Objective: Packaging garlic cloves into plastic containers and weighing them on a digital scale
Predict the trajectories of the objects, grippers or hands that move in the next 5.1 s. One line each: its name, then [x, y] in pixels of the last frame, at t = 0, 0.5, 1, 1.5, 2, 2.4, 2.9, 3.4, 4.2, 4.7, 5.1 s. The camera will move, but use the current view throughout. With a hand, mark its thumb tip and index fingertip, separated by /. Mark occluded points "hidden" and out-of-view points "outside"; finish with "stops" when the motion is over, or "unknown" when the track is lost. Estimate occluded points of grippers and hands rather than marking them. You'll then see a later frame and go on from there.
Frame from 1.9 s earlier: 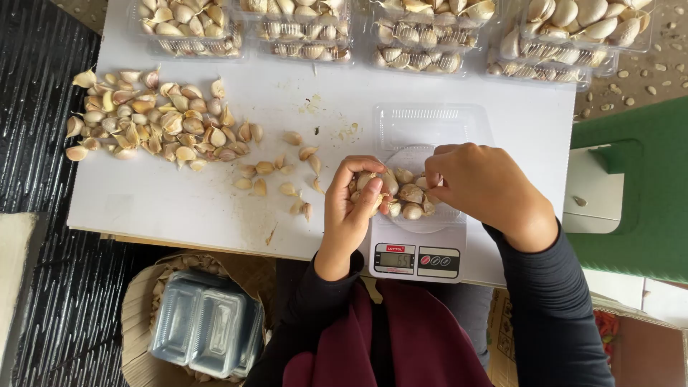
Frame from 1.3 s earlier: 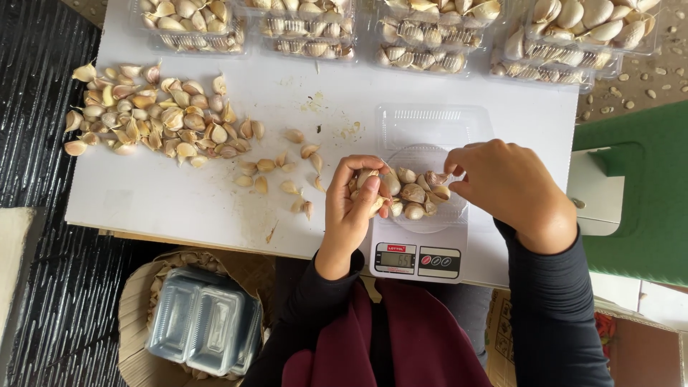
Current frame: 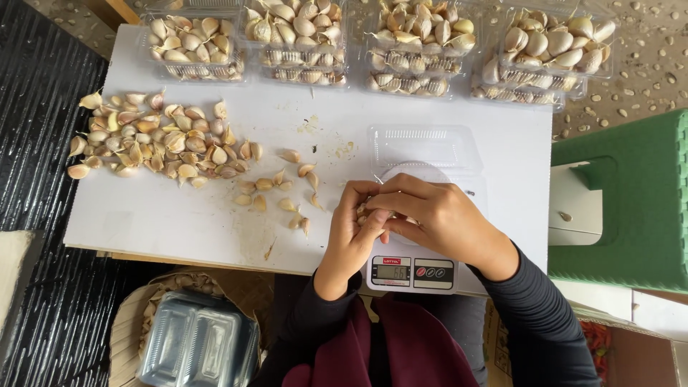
slender yellowish garlic clove: hidden [427, 202] [456, 193] [464, 192] [462, 195] [443, 198] [450, 190] stops
large pale garlic clove: hidden hidden hidden hidden hidden hidden hidden [386, 235] [474, 216] [450, 219] [450, 220]
left hand: [384, 209]/[381, 193] [380, 205]/[387, 202] [361, 200]/[374, 198] [363, 199]/[372, 191] [372, 205]/[380, 196] [373, 206]/[381, 196] [371, 205]/[380, 194] [367, 211]/[375, 191] [382, 211]/[390, 204] [382, 209]/[392, 199] [383, 210]/[393, 198]
right hand: [379, 221]/[373, 206] [425, 207]/[423, 194] [465, 200]/[460, 186] [472, 199]/[468, 187] [466, 200]/[465, 191] [455, 194]/[457, 193] [450, 195]/[455, 189] [377, 240]/[379, 221] [465, 226]/[471, 204] [456, 221]/[456, 214] [460, 217]/[457, 216]

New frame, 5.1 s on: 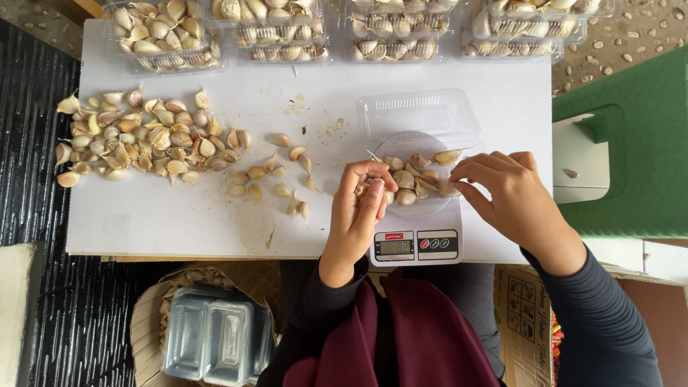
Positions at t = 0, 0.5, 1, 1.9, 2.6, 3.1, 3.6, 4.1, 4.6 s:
round white garlic clove: hidden hidden hidden [367, 187] [375, 177] [379, 172] [403, 179] [454, 162] [426, 170]
left hand: [377, 184]/[386, 170] [375, 191]/[387, 169] [400, 196]/[403, 153] [369, 193]/[383, 163] [372, 186]/[384, 167] [379, 182]/[387, 160] [400, 190]/[404, 161] [385, 183]/[389, 168] [380, 178]/[385, 165]
right hand: [458, 182]/[455, 182] [377, 219]/[379, 181] [390, 202]/[390, 189] [446, 195]/[442, 193] [443, 194]/[435, 180] [426, 187]/[422, 185] [410, 195]/[412, 169] [454, 171]/[445, 157] [432, 174]/[421, 165]

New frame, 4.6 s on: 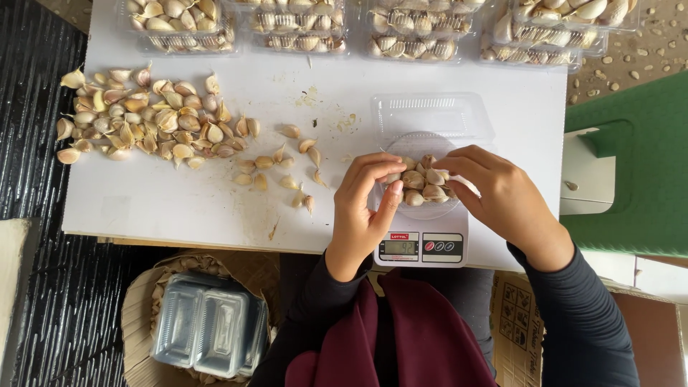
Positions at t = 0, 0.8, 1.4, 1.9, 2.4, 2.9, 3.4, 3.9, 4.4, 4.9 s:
handful of small garlic cloves: [279, 166] [279, 166] [279, 166] [271, 175] [279, 183] [293, 178] [299, 162] [294, 181] [282, 180] [274, 182]
left hand: [398, 180]/[404, 167] [290, 179]/[270, 156] [262, 176]/[256, 149] [234, 176]/[218, 149] [231, 165]/[211, 143] [254, 159]/[240, 137] [268, 159]/[252, 135] [279, 162]/[292, 141] [264, 166]/[273, 162] [256, 168]/[264, 165]
right hand: [446, 179]/[436, 169] [371, 206]/[356, 192] [315, 175]/[289, 137] [314, 223]/[254, 171] [316, 197]/[279, 187] [315, 173]/[305, 172] [311, 165]/[300, 159] [300, 190]/[275, 182] [332, 182]/[316, 147] [341, 184]/[327, 174]

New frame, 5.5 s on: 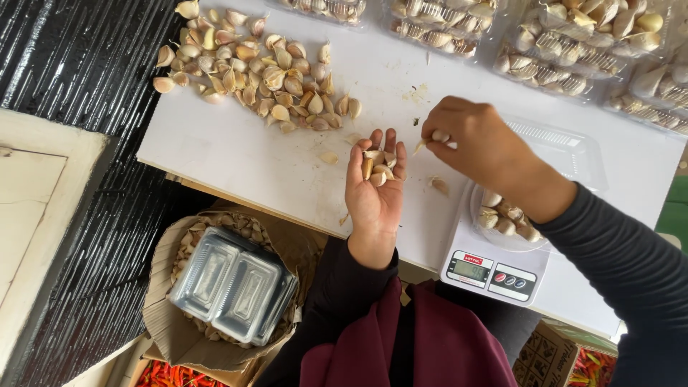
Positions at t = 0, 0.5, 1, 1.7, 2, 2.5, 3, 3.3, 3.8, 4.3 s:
handful of small garlic cloves: [378, 167] [392, 167] [354, 166] [338, 166] [336, 167] [336, 166] [333, 166] [334, 166] [336, 165] [378, 167]
left hand: [356, 146]/[368, 145] [372, 149]/[385, 142] [331, 152]/[340, 149] [315, 153]/[323, 150] [314, 153]/[322, 150] [313, 153]/[322, 151] [311, 154]/[318, 151] [311, 154]/[319, 151] [313, 152]/[321, 151] [354, 148]/[366, 145]
right hand: [429, 141]/[429, 138] [414, 157]/[404, 149] [437, 177]/[431, 169] [423, 160]/[419, 150] [408, 155]/[397, 147] [399, 162]/[398, 159] [373, 203]/[375, 180] [381, 194]/[380, 188] [383, 170]/[381, 171] [402, 158]/[395, 158]

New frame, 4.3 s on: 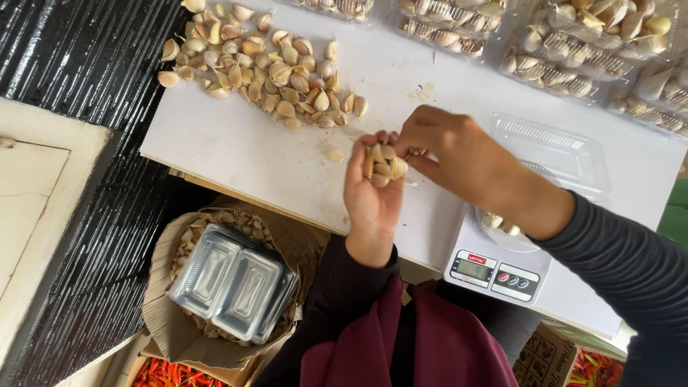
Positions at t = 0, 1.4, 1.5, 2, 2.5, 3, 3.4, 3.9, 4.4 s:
handful of small garlic cloves: [383, 164] [358, 163] [366, 164] [422, 184] [427, 180] [430, 177] [440, 179] stops
left hand: [359, 145]/[371, 141] [334, 148]/[344, 139] [341, 146]/[353, 139] [404, 161]/[420, 159] [406, 159]/[417, 159] [412, 154]/[421, 155] [420, 152]/[430, 154] [425, 147]/[432, 154] [431, 151]/[437, 156]
right hand: [408, 155]/[402, 155] [405, 160]/[403, 153] [416, 156]/[417, 146] [433, 181]/[440, 177] [446, 168]/[441, 166] [445, 159]/[447, 163] [455, 156]/[453, 157] [468, 153]/[466, 154] [457, 174]/[462, 157]

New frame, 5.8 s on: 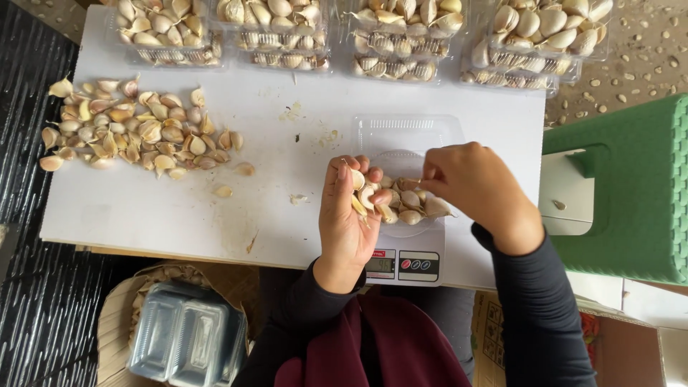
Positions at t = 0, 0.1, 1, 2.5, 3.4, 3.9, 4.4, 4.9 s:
handful of small garlic cloves: [365, 196] [365, 195] [341, 190] [366, 197] stops
small garlic clove: hidden hidden [353, 202] [433, 180] [433, 184] [425, 184] stops
left hand: [341, 165]/[351, 168] [343, 166]/[353, 168] [329, 181]/[333, 177] [369, 183]/[364, 185] stops
right hand: [422, 185]/[432, 179] [414, 185]/[429, 180] [359, 213]/[348, 194] [438, 182]/[452, 187] [443, 182]/[440, 176] [440, 188]/[441, 187] [426, 181]/[432, 184] [432, 187]/[442, 187]

